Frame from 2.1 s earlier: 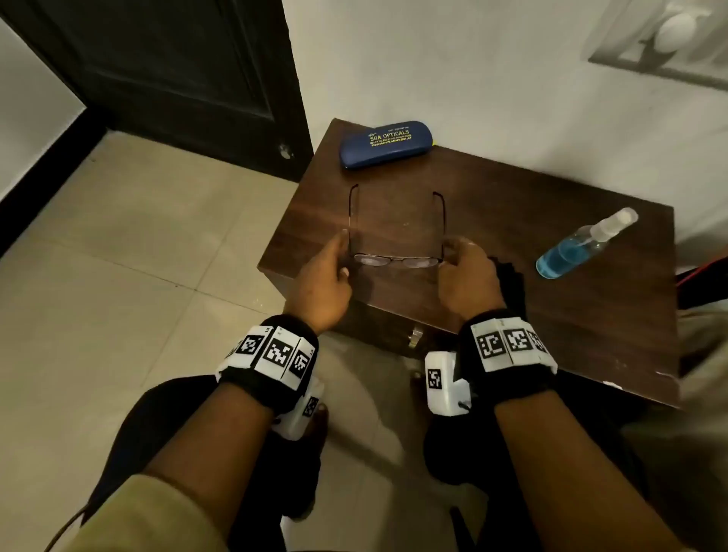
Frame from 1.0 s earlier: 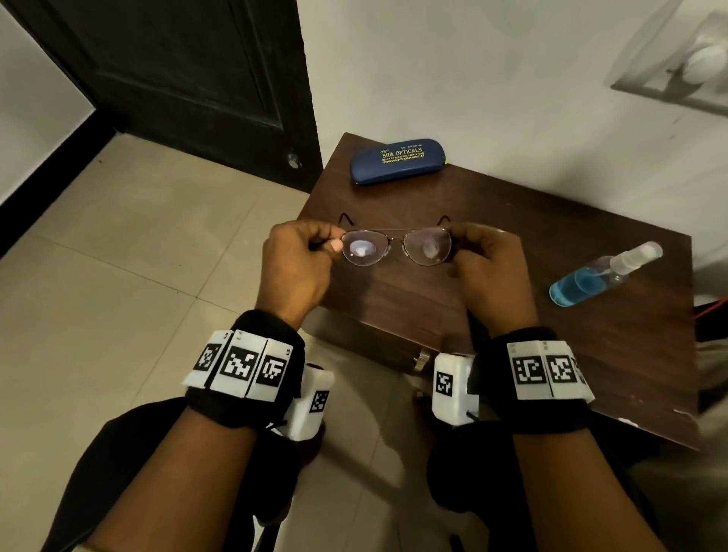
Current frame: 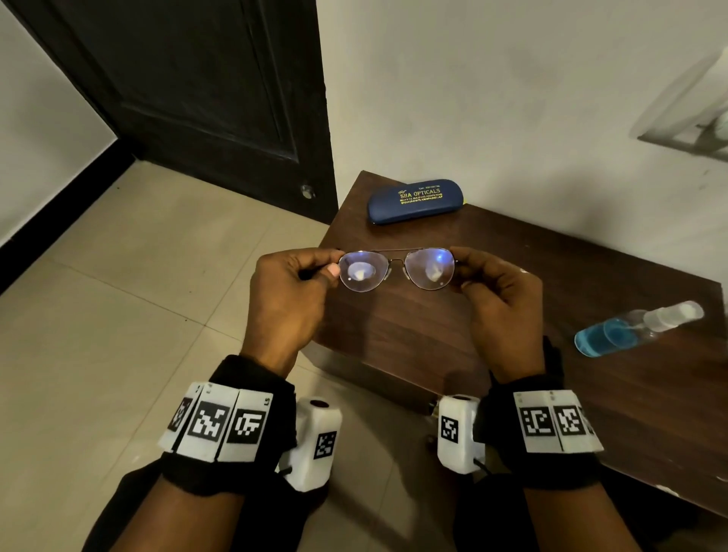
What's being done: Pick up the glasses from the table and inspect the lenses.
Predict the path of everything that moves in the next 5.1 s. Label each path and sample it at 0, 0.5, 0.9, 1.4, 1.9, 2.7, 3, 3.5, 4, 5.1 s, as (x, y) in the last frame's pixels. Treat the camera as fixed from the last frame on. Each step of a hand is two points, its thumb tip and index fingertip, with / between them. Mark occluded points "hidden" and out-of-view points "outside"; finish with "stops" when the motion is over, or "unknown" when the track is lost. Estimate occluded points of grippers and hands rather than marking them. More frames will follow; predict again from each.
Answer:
thin metal-framed glasses: (397, 264) (390, 266) (388, 271) (389, 260) (391, 261) (398, 259) (396, 257) (402, 270) (405, 260) (396, 310)
left hand: (337, 263)/(343, 247) (337, 257)/(343, 255) (339, 256)/(325, 250) (334, 264)/(330, 258) (337, 262)/(333, 256) (342, 263)/(340, 251) (341, 260)/(339, 249) (333, 250)/(330, 227) (338, 248)/(348, 247) (350, 295)/(351, 286)
right hand: (466, 284)/(448, 249) (464, 271)/(444, 248) (440, 267)/(462, 233) (447, 268)/(449, 251) (450, 266)/(454, 251) (454, 263)/(457, 252) (454, 265)/(457, 253) (470, 258)/(463, 239) (474, 255)/(457, 243) (448, 292)/(442, 288)

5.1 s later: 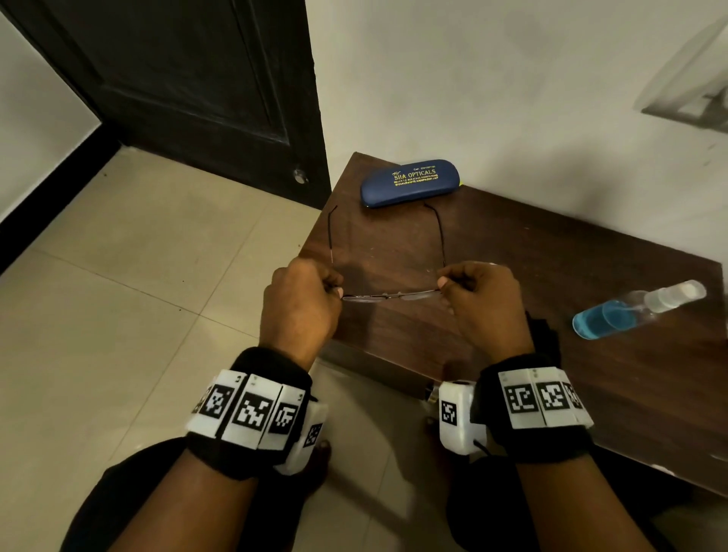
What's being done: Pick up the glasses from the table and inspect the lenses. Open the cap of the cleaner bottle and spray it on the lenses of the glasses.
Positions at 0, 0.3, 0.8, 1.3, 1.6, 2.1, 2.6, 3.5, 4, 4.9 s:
thin metal-framed glasses: (390, 295) (390, 298) (393, 305) (393, 307) (421, 306) stops
clear spray bottle of blue cleaner: (630, 312) (630, 312) (630, 312) (630, 312) (630, 312) (630, 312) (637, 313) (470, 260) (406, 253) (484, 258)
small clear plastic cap: (689, 291) (689, 291) (689, 291) (689, 291) (689, 291) (687, 291) (684, 290) (526, 268) (487, 253) (518, 278)
left hand: (342, 281)/(344, 271) (346, 288)/(345, 280) (356, 304)/(351, 300) (355, 299)/(340, 290) (429, 281)/(423, 274) (590, 324)/(580, 300) (640, 331)/(629, 315) (428, 287)/(440, 234) (382, 274)/(383, 229) (496, 285)/(477, 254)
right hand: (443, 276)/(437, 271) (436, 281)/(432, 282) (436, 288)/(430, 291) (438, 287)/(439, 289) (484, 277)/(485, 273) (724, 274)/(727, 265) (690, 278)/(685, 280) (530, 247)/(514, 269) (473, 258)/(476, 236) (512, 280)/(520, 263)

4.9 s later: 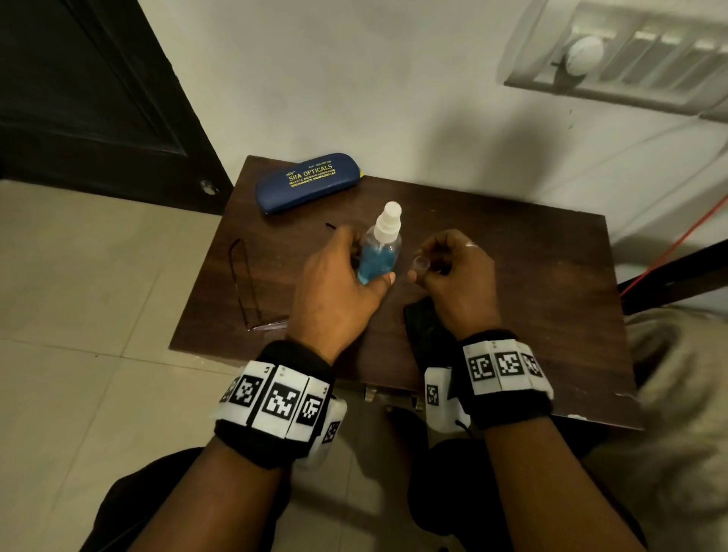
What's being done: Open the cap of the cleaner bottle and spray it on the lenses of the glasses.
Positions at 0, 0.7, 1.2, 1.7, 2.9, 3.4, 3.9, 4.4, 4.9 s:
thin metal-framed glasses: (279, 323) (279, 323) (279, 323) (293, 320) (151, 266) (123, 263) (66, 214) (98, 207) (104, 196)
clear spray bottle of blue cleaner: (380, 252) (397, 272) (394, 275) (389, 276) (289, 278) (265, 288) (284, 276) (275, 278) (290, 268)
small clear plastic cap: (421, 264) (427, 280) hidden hidden (429, 280) stops
left hand: (395, 276)/(372, 249) (407, 296)/(389, 262) (386, 300)/(373, 246) (304, 298)/(296, 305) (170, 258)/(185, 272) (159, 254)/(176, 269) (104, 214)/(103, 200) (145, 220)/(146, 211) (149, 212)/(145, 197)
right hand: (417, 267)/(421, 249) (429, 276)/(428, 249) (425, 268)/(434, 225) (379, 294)/(400, 239) (272, 290)/(276, 196) (243, 295)/(237, 224) (255, 278)/(266, 208) (248, 281)/(252, 213) (262, 270)/(275, 198)

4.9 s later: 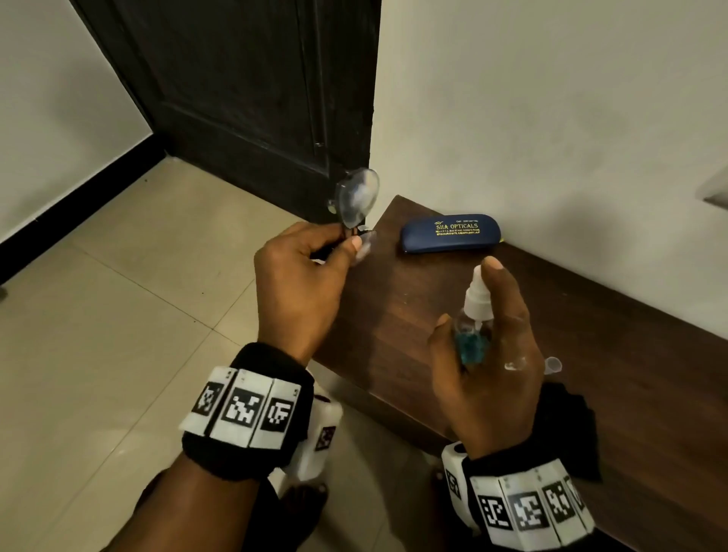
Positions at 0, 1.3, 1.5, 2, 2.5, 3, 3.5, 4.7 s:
thin metal-framed glasses: (356, 223) (445, 276) (458, 284) (433, 316) (425, 353) (433, 356) (475, 368) (475, 368)
clear spray bottle of blue cleaner: (474, 326) (523, 342) (518, 339) (520, 331) (517, 329) (517, 343) (515, 340) (491, 326)
small clear plastic cap: (552, 365) (552, 365) (552, 365) hidden hidden hidden hidden (557, 330)
left hand: (358, 237)/(359, 224) (430, 297)/(425, 296) (440, 303)/(435, 302) (415, 351)/(417, 331) (417, 355)/(413, 349) (432, 354)/(434, 341) (502, 371)/(494, 331) (458, 343)/(464, 295)
right hand: (445, 319)/(494, 263) (487, 333)/(522, 267) (485, 334)/(511, 270) (481, 322)/(540, 265) (479, 322)/(535, 265) (482, 324)/(551, 270) (577, 312)/(586, 294) (539, 333)/(543, 313)

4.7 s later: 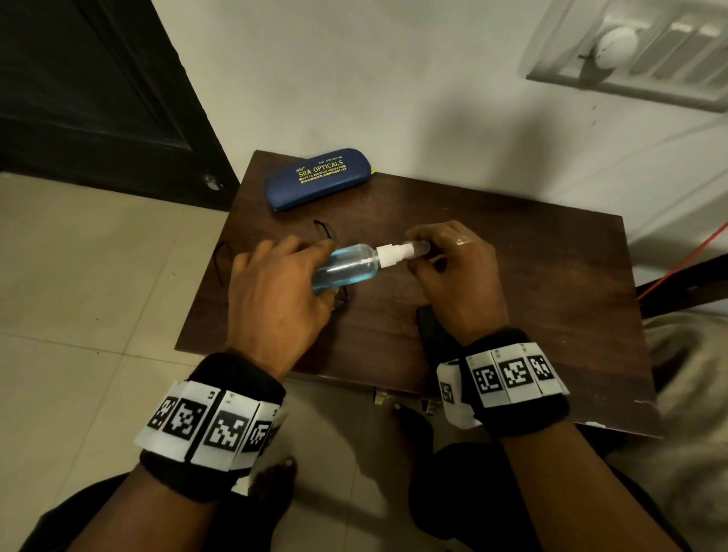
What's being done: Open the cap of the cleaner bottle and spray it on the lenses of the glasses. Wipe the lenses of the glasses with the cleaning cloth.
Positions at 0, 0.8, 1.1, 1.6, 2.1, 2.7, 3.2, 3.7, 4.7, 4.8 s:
thin metal-framed glasses: (339, 294) (339, 294) (339, 294) (339, 294) (339, 294) (339, 294) (294, 316) (315, 312) (323, 278) (324, 276)
clear spray bottle of blue cleaner: (355, 263) (396, 248) (443, 221) (457, 236) (454, 246) (459, 241) stops
small clear plastic cap: (420, 247) (455, 233) (491, 165) (481, 203) (479, 213) stops
black cleaning cloth: (435, 336) (435, 336) (435, 336) (435, 336) (435, 336) (440, 356) (356, 340) (367, 307) (348, 237) (343, 236)
left hand: (335, 289)/(329, 239) (378, 277)/(372, 230) (436, 251)/(433, 224) (448, 259)/(447, 234) (439, 266)/(439, 246) (333, 300)/(322, 307) (295, 321)/(284, 321) (315, 307)/(303, 308) (320, 261)/(325, 280) (322, 260)/(327, 276)
right hand: (411, 255)/(408, 234) (457, 232)/(461, 214) (433, 250)/(439, 220) (448, 259)/(460, 228) (449, 266)/(463, 233) (446, 342)/(473, 313) (373, 307)/(383, 301) (405, 285)/(402, 272) (398, 265)/(390, 228) (395, 279)/(375, 235)

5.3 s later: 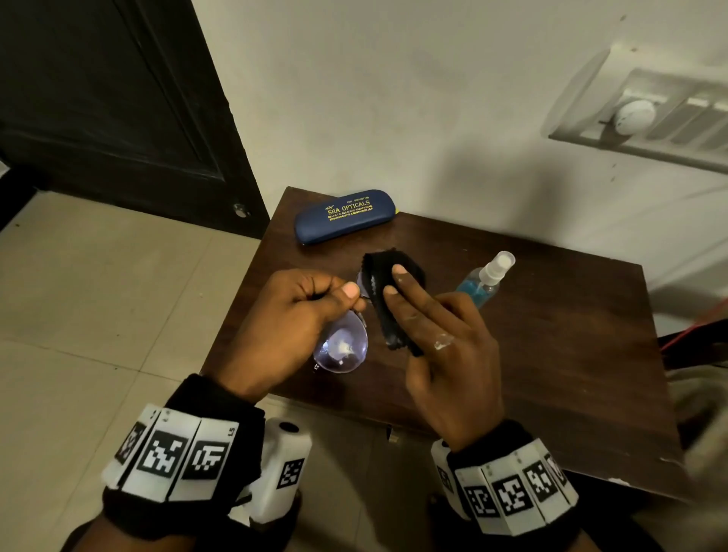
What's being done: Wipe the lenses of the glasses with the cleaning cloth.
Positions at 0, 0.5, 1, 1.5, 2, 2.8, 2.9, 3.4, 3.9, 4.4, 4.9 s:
thin metal-framed glasses: (357, 310) (363, 311) (350, 319) (353, 322) (357, 322) (333, 315) (336, 317) (344, 324) (348, 328) stops
black cleaning cloth: (389, 296) (390, 292) (382, 298) (387, 296) (388, 295) (373, 299) (373, 299) (374, 300) (377, 297) (381, 294) (385, 294)
left hand: (352, 287)/(364, 309) (363, 291)/(360, 324) (357, 298)/(337, 332) (356, 302)/(351, 335) (354, 302)/(359, 331) (336, 294)/(325, 325) (341, 300)/(326, 332) (348, 305)/(329, 334) (343, 306)/(334, 334) (349, 306)/(345, 332) (343, 304)/(347, 329)
right hand: (423, 336)/(389, 283) (415, 331)/(384, 280) (408, 336)/(371, 288) (419, 325)/(386, 281) (423, 321)/(391, 277) (406, 329)/(363, 305) (404, 329)/(362, 301) (405, 326)/(363, 301) (407, 325)/(364, 297) (415, 319)/(375, 287) (421, 317)/(385, 281)

